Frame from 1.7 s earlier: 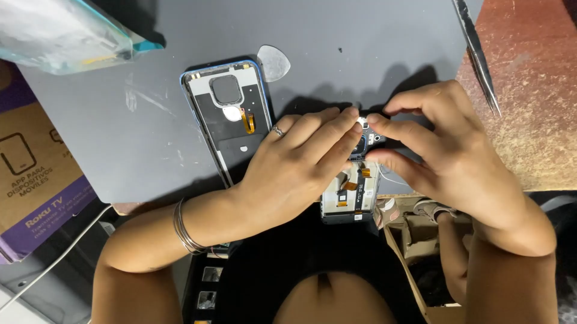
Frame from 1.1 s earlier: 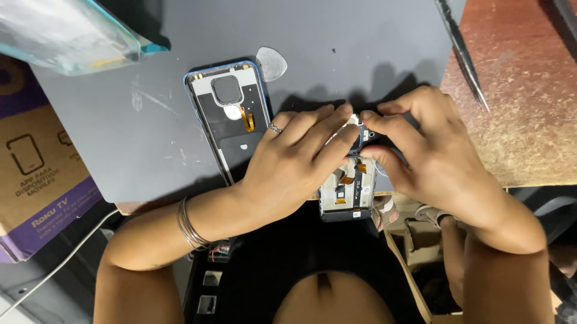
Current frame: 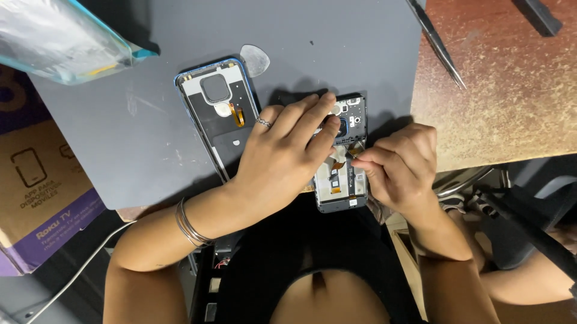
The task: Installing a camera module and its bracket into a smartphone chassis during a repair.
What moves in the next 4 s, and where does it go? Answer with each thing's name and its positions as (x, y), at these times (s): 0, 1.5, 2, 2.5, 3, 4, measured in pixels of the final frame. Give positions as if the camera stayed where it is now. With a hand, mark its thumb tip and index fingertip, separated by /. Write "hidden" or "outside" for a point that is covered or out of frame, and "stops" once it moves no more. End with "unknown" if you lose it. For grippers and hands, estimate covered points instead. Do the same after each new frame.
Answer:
black camera bracket with lens cover: (341, 121) (332, 100) (346, 136) (353, 132) (347, 126) (344, 126)
left hand: (318, 135)/(330, 121) (325, 134)/(312, 84) (335, 156)/(352, 124) (350, 164)/(357, 130) (346, 153)/(355, 128) (345, 155)/(348, 128)
right hand: (354, 161)/(362, 155) (386, 172)/(418, 158) (358, 156)/(409, 149) (371, 157)/(411, 143) (364, 160)/(411, 156) (339, 166)/(398, 137)

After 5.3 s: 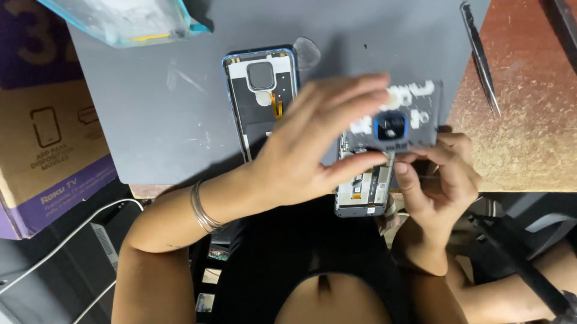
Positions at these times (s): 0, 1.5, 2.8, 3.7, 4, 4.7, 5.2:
black camera bracket with lens cover: (393, 118) (414, 140) (414, 144) (414, 144) (415, 147) (414, 148) (385, 181)
thin white antenna cable: (389, 171) (386, 182) stops
left hand: (389, 161)/(381, 97) (378, 151)/(376, 145) (357, 133)/(357, 109) (335, 122)/(344, 114) (338, 123)/(342, 115) (292, 132)/(332, 128) (322, 125)/(330, 132)
right hand: (400, 164)/(410, 149) (409, 156)/(422, 143) (398, 156)/(409, 135) (397, 160)/(408, 134) (400, 166)/(409, 137) (404, 170)/(405, 136) (379, 173)/(378, 169)

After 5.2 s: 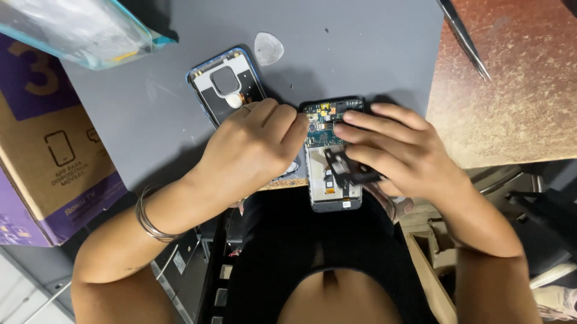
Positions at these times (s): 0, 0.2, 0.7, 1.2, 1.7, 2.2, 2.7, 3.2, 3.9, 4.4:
black camera bracket with lens cover: (355, 166) (350, 157) (350, 157) (347, 161) (403, 159) (395, 84) (377, 86) (387, 83) (402, 78) (404, 81)
left hand: (285, 116)/(293, 122) (277, 117)/(278, 139) (294, 121)/(290, 127) (286, 127)/(285, 105) (304, 120)/(306, 116) (296, 110)/(301, 107) (293, 101)/(297, 104) (290, 101)/(290, 100) (278, 92)/(283, 76) (283, 102)/(284, 96)
right hand: (352, 157)/(352, 154) (354, 145)/(346, 146) (357, 144)/(345, 145) (358, 150)/(344, 149) (415, 191)/(395, 144) (389, 101)/(364, 89) (355, 95)/(361, 103) (368, 77)/(377, 91) (375, 106)/(419, 63) (389, 100)/(418, 72)

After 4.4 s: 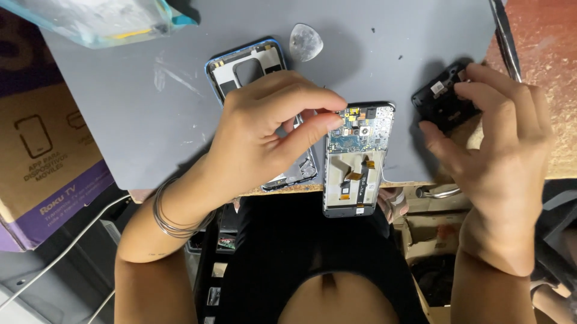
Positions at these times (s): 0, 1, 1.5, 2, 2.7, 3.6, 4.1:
black camera bracket with lens cover: (447, 95) (377, 133) (362, 129) (356, 128) (355, 130) (354, 136) (352, 136)
left hand: (337, 115)/(339, 109) (323, 118)/(325, 124) (326, 114)/(330, 116) (325, 110)/(330, 102) (328, 111)/(333, 107) (334, 119)/(336, 114) (319, 113)/(342, 94)
right hand: (427, 113)/(469, 90) (382, 165)/(408, 131) (373, 168)/(392, 121) (365, 162)/(390, 111) (363, 161)/(377, 112) (365, 151)/(363, 116) (361, 157)/(364, 114)

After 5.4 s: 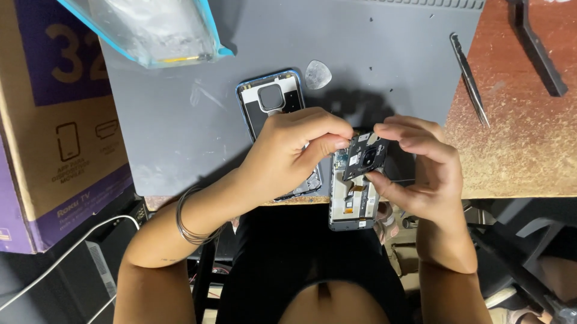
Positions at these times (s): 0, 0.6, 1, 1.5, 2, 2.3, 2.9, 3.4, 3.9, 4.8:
black camera bracket with lens cover: (365, 154) (364, 145) (370, 148) (394, 145) (395, 152) (396, 153) (392, 155) stops
thin white antenna cable: hidden hidden hidden (401, 183) (405, 186) (407, 189) (415, 201) (393, 186) stops
left hand: (345, 135)/(348, 139) (349, 143)/(351, 113) (351, 132)/(350, 129) (381, 162)/(380, 126) (377, 171)/(411, 145) (379, 174)/(404, 151) (387, 177)/(397, 158) (387, 181)/(392, 159) (383, 178)/(393, 159) (382, 175)/(391, 158)
right hand: (371, 175)/(407, 146) (369, 172)/(392, 147) (372, 176)/(389, 146) (399, 195)/(426, 164) (403, 191)/(415, 185) (404, 194)/(414, 188) (417, 214)/(428, 215) (394, 187)/(412, 183) (396, 184)/(419, 194) (398, 179)/(414, 190)

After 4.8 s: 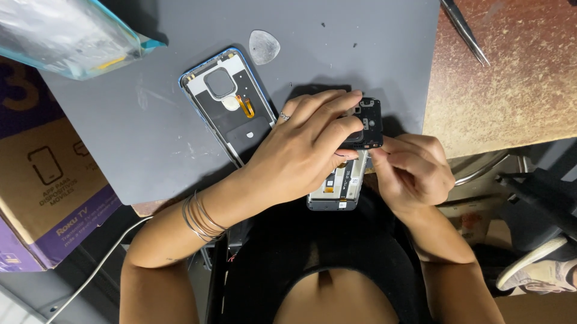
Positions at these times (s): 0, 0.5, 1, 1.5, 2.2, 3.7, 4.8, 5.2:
black camera bracket with lens cover: (356, 124) (355, 124) (354, 124) (358, 125) (359, 129) (343, 110) (341, 77) (344, 80)
open smartphone chassis: (339, 156) (339, 156) (339, 156) (339, 156) (339, 156) (345, 150) (351, 140) (352, 142)
thin white antenna cable: (370, 157) (370, 156) (382, 155) hidden hidden (400, 142) (372, 109) (378, 113)
left hand: (352, 147)/(355, 127) (352, 149)/(358, 126) (352, 150)/(354, 130) (357, 155)/(358, 131) (361, 160)/(365, 139) (339, 139)/(331, 88) (306, 80)/(300, 85) (324, 76)/(322, 69)
right hand: (373, 148)/(393, 158) (374, 151)/(410, 155) (371, 168)/(401, 147) (376, 151)/(382, 147) (371, 145)/(372, 142) (354, 140)/(364, 105) (350, 122)/(360, 79) (347, 123)/(359, 72)

